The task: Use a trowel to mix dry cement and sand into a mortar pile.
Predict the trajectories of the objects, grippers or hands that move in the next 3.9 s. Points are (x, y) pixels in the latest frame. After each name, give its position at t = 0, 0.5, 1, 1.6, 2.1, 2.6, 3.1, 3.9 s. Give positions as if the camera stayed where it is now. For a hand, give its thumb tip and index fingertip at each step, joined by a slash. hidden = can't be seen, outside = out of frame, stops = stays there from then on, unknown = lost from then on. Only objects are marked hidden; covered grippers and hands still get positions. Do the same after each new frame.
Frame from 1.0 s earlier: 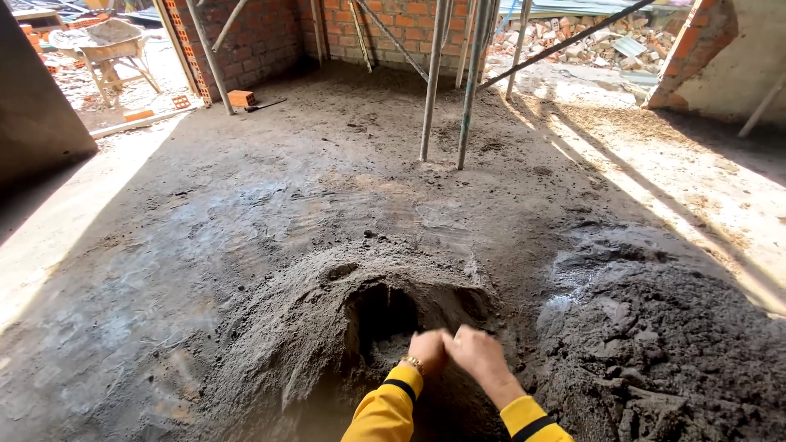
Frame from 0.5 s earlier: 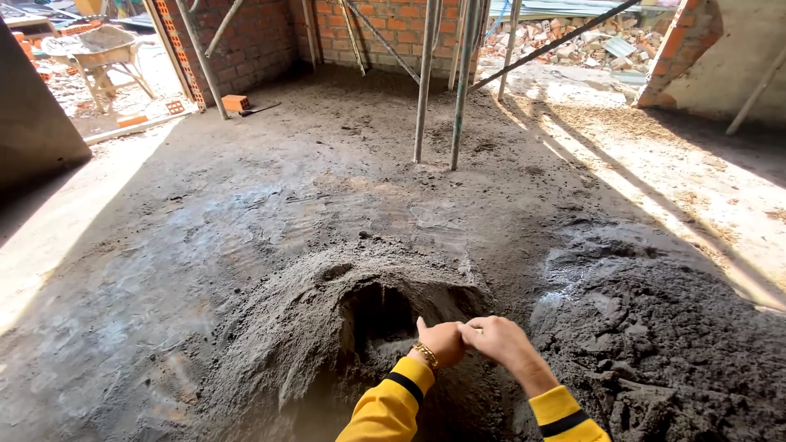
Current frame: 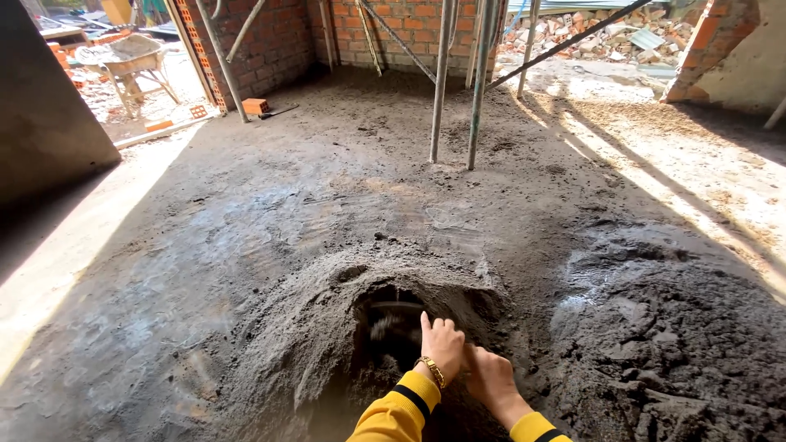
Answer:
trowel with pale wooden handle: (452, 350) (441, 352) (450, 357) (461, 370) (457, 342) (508, 380) (456, 356) (493, 405)
left hand: (455, 350)/(450, 341) (413, 328)/(417, 320) (450, 328)/(430, 355) (442, 358)/(433, 373) (452, 331)/(439, 354) (429, 353)/(426, 363) (439, 361)/(439, 381) (436, 356)/(445, 360)
right hand: (477, 369)/(471, 356) (460, 385)/(459, 377) (466, 373)/(461, 362) (466, 402)/(465, 403) (488, 362)/(462, 334) (502, 415)/(505, 414) (467, 391)/(465, 395) (493, 440)/outside

